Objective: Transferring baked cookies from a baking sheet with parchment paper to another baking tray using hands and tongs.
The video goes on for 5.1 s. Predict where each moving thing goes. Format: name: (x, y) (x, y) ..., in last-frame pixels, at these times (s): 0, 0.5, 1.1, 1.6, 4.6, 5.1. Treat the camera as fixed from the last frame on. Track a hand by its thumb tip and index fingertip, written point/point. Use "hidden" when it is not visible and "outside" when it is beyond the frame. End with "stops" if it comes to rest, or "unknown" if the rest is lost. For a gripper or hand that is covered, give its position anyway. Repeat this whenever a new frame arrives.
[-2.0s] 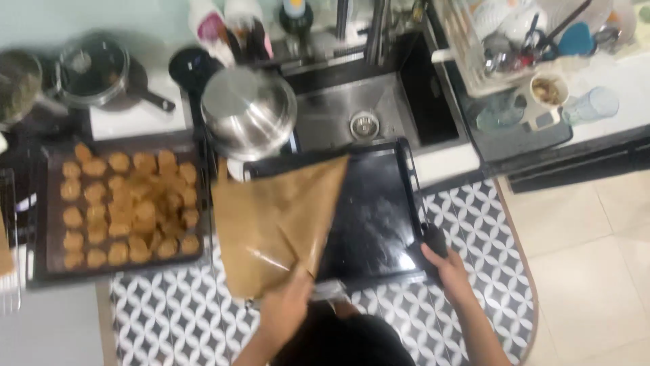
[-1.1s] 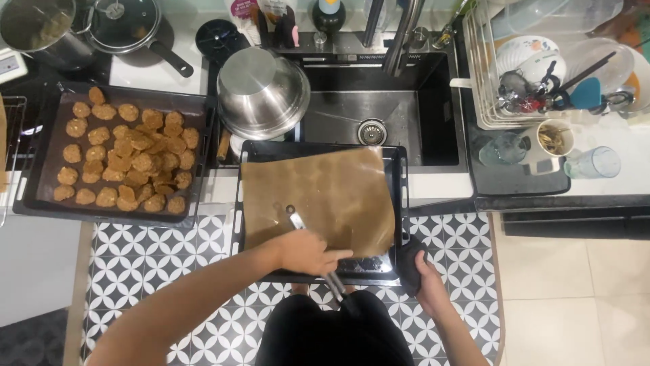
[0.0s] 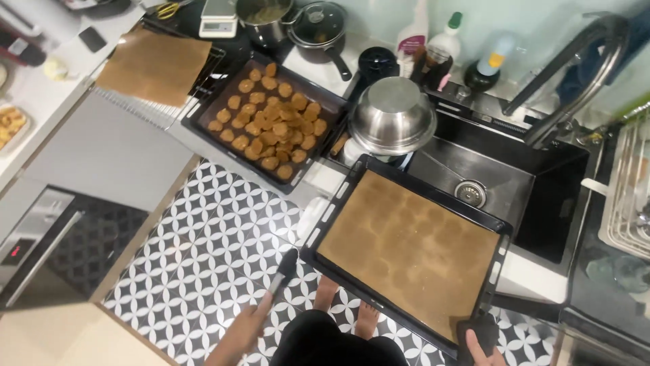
black baking tray: (408, 252) (415, 261) (415, 265) (241, 162) (169, 35) (169, 35)
brown parchment paper sheet: (408, 252) (415, 259) (415, 265) (241, 161) (168, 35) (168, 35)
metal tongs with black tips: (272, 290) (288, 323) (322, 295) (148, 200) hidden hidden
black pot holder: (477, 338) (482, 349) hidden hidden (185, 57) (331, 163)
left hand: (267, 295)/(264, 319) (276, 319)/(289, 346) (308, 308)/(316, 319) (135, 216)/(152, 229) unknown
right hand: (471, 333)/(473, 325) (477, 343)/(475, 335) (349, 319)/(353, 311) unknown

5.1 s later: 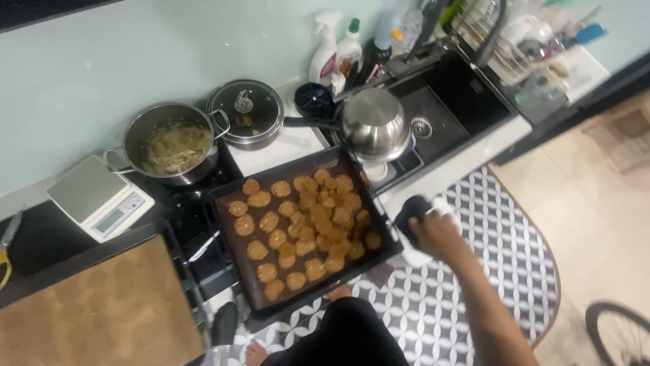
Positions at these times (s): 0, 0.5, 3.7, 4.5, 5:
metal tongs with black tips: hidden (247, 350) (293, 309) (393, 266) (435, 248)
black pot holder: (412, 219) (386, 216) hidden (503, 225) (535, 168)
dark baking tray with cookies: (300, 229) (304, 229) (301, 242) (411, 205) (459, 167)
right hand: (410, 230)/(411, 225) (381, 231)/(396, 232) unknown

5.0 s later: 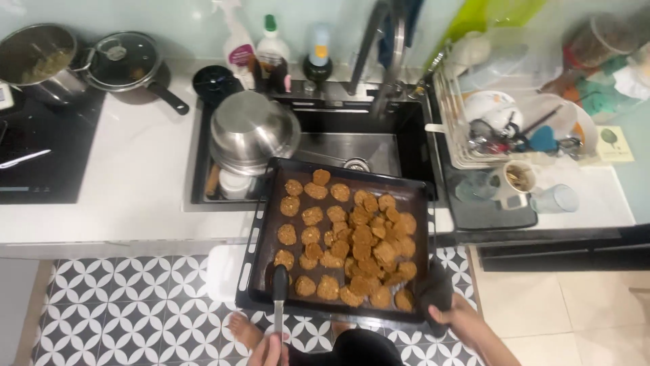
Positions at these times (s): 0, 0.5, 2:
metal tongs with black tips: (278, 313) (317, 300) (274, 359)
black pot holder: (437, 297) (451, 269) (490, 251)
dark baking tray with cookies: (340, 244) (370, 233) (366, 223)
left hand: (274, 338)/(286, 340) (315, 319)/(328, 321) outside
right hand: (431, 310)/(431, 294) (448, 280)/(442, 269) (510, 245)/(493, 244)

